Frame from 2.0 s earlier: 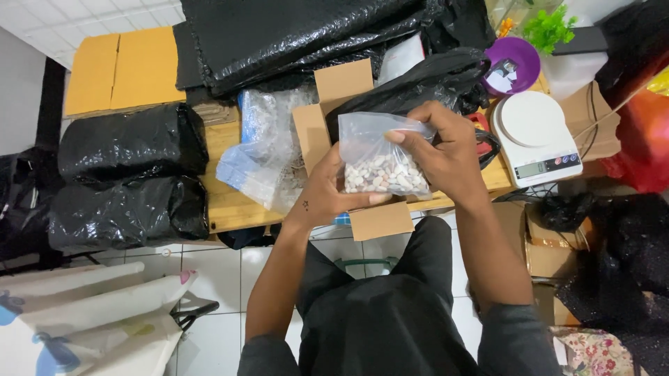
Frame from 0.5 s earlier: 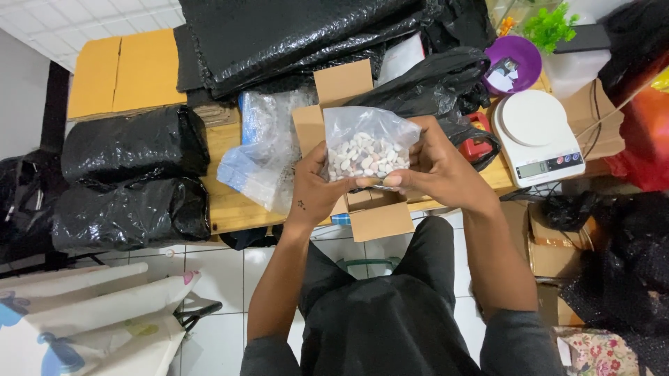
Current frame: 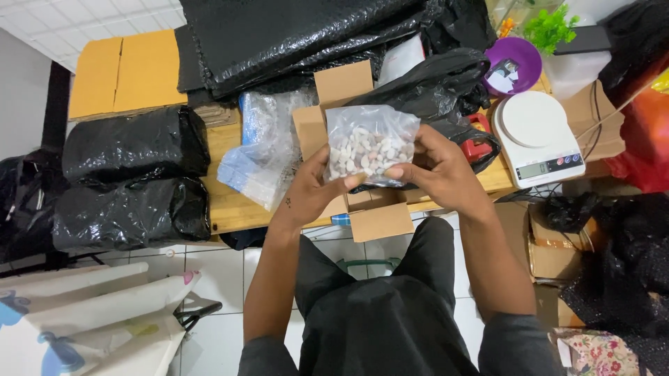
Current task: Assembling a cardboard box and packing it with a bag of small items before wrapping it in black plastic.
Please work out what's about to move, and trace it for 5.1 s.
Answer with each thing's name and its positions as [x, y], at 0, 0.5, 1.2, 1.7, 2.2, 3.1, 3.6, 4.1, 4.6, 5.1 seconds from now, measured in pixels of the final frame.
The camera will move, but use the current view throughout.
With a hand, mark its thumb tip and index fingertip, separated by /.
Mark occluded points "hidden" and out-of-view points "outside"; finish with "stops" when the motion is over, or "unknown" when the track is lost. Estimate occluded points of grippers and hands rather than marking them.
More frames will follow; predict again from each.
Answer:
clear plastic bag of small white stones: [371, 146] [372, 147] [368, 153] [369, 152] [370, 157] [371, 158] [372, 163] [384, 165] [372, 162] [371, 162]
left hand: [355, 180]/[351, 139] [355, 180]/[336, 162] [358, 183]/[351, 138] [363, 177]/[354, 140] [359, 186]/[350, 138] [362, 178]/[351, 142] [359, 185]/[356, 152] [345, 179]/[357, 150] [364, 187]/[358, 146] [352, 183]/[346, 150]
right hand: [390, 167]/[389, 131] [392, 167]/[396, 132] [387, 165]/[404, 141] [387, 170]/[394, 142] [393, 163]/[413, 148] [388, 173]/[394, 139] [399, 175]/[396, 148] [403, 169]/[401, 150] [397, 174]/[393, 144] [391, 175]/[391, 139]

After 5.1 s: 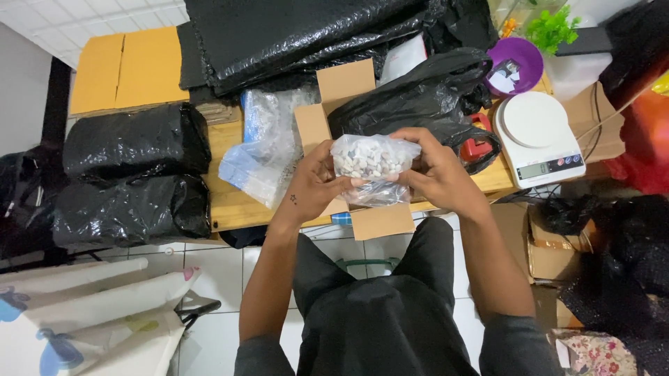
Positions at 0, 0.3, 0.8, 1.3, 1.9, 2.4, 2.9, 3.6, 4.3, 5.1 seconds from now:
clear plastic bag of small white stones: [373, 160] [372, 157] [373, 155] [374, 159] [371, 160] [378, 158] [377, 141] [484, 115] [468, 117] [432, 150]
black plastic carrier bag: [411, 104] [411, 104] [411, 104] [411, 104] [411, 104] [411, 104] [411, 104] [436, 106] [453, 108] [421, 119]
left hand: [353, 180]/[348, 147] [358, 176]/[353, 144] [349, 172]/[348, 139] [315, 144]/[350, 136] [358, 179]/[345, 130] [357, 154]/[357, 137] [354, 146]/[353, 132] [420, 143]/[417, 128] [439, 167]/[424, 170] [404, 163]/[414, 103]
right hand: [393, 172]/[393, 136] [396, 163]/[396, 151] [398, 156]/[390, 140] [412, 150]/[390, 138] [405, 148]/[385, 129] [390, 158]/[391, 130] [406, 148]/[396, 118] [509, 115]/[502, 100] [474, 109]/[473, 89] [425, 156]/[423, 141]

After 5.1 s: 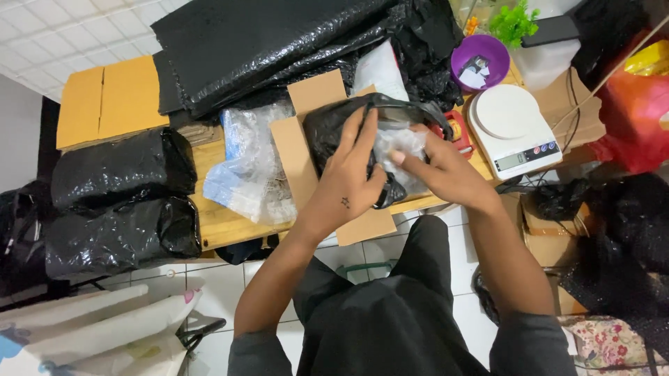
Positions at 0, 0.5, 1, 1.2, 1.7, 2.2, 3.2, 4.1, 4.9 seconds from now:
black plastic carrier bag: [350, 131] [378, 119] [394, 131] [398, 154] [392, 151] [407, 172] [405, 184] [393, 188] [347, 157]
left hand: [372, 168]/[376, 110] [421, 205]/[460, 162] [404, 230]/[461, 206] [443, 260]/[479, 226] [345, 146]/[338, 135] [368, 189]/[372, 163] [373, 211]/[356, 157] [367, 210]/[357, 169] [323, 187]/[323, 159]
right hand: [395, 160]/[392, 145] [422, 153]/[409, 151] [421, 147]/[407, 146] [426, 159]/[414, 158] [428, 162]/[417, 162] [436, 166]/[423, 166] [444, 168]/[431, 169] [404, 144]/[388, 149] [463, 157]/[419, 144]

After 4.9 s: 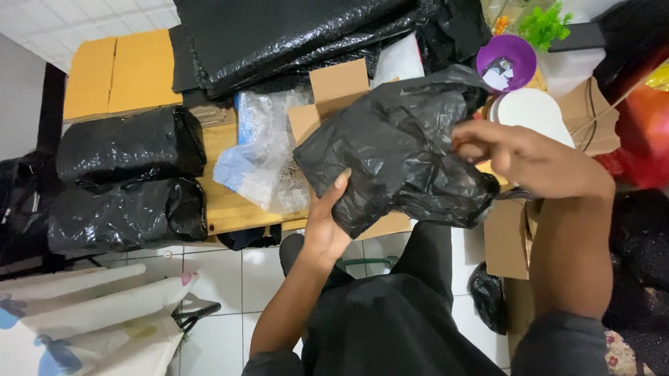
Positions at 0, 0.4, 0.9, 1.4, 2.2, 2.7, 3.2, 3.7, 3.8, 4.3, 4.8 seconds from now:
black plastic carrier bag: [392, 151] [391, 137] [384, 130] [385, 136] [373, 111] [365, 107] [372, 122] stops
left hand: [344, 180]/[343, 151] [346, 182]/[345, 155] [336, 178]/[336, 153] [347, 183]/[341, 157] [360, 171]/[327, 151] [328, 176]/[329, 149] [297, 155]/[312, 133] [319, 149]/[322, 137] [319, 149]/[326, 139] [323, 148]/[318, 157] [333, 159]/[344, 148]
right hand: [498, 160]/[445, 143] [492, 116]/[488, 90] [496, 127]/[534, 61] [511, 81]/[534, 55] [367, 177]/[358, 170] [390, 158]/[374, 149] [404, 144]/[392, 143] [413, 146]/[399, 135] [412, 148]/[396, 136] [410, 151]/[397, 142] [400, 153]/[386, 144]

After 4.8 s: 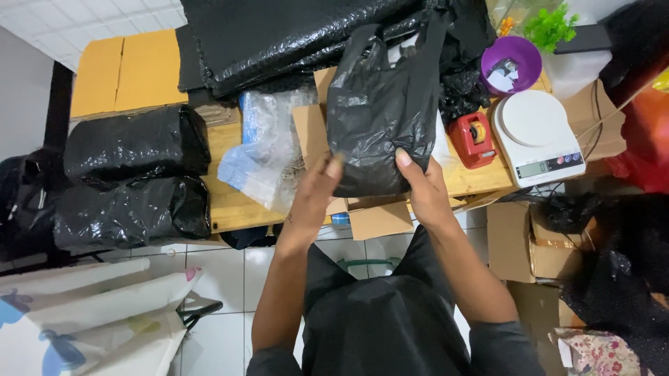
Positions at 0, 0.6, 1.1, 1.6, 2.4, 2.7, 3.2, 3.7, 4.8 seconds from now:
black plastic carrier bag: [380, 123] [375, 131] [370, 141] [383, 163] [370, 193] [368, 184] [376, 178] [374, 168] [381, 165]
left hand: [338, 158]/[348, 148] [371, 191]/[370, 152] [364, 192]/[359, 158] [370, 209]/[371, 175] [351, 194]/[345, 161] [350, 193]/[340, 150] [361, 195]/[352, 152] [359, 191]/[359, 155] [357, 179]/[344, 148]
right hand: [404, 152]/[390, 144] [405, 155]/[386, 149] [417, 154]/[405, 134] [385, 170]/[393, 117] [383, 205]/[374, 188] [384, 212]/[373, 189] [393, 188]/[378, 174] [381, 176]/[374, 165] [392, 177]/[386, 154]

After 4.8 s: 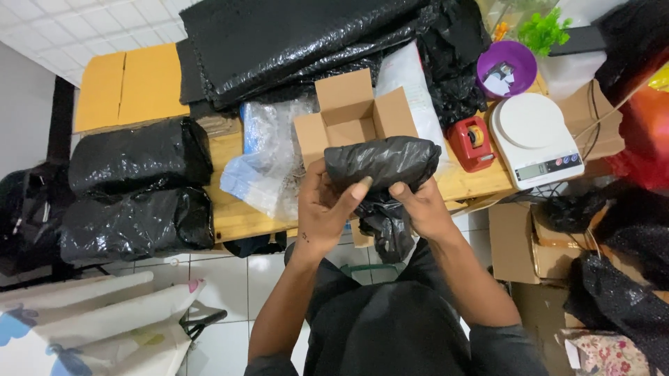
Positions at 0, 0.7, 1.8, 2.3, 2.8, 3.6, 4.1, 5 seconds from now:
black plastic carrier bag: [382, 172] [379, 172] [384, 169] [385, 174] [379, 165] [386, 168] [383, 167] [363, 151]
left hand: [359, 187]/[345, 157] [343, 188]/[337, 165] [362, 185]/[347, 145] [368, 191]/[363, 163] [361, 180]/[353, 158] [365, 203]/[359, 157] [372, 172]/[363, 148] [376, 141]/[352, 132]
right hand: [393, 183]/[387, 161] [382, 197]/[379, 161] [394, 177]/[405, 128] [398, 183]/[404, 137] [396, 170]/[390, 144] [396, 165]/[390, 139] [387, 174]/[386, 135] [356, 166]/[370, 124]

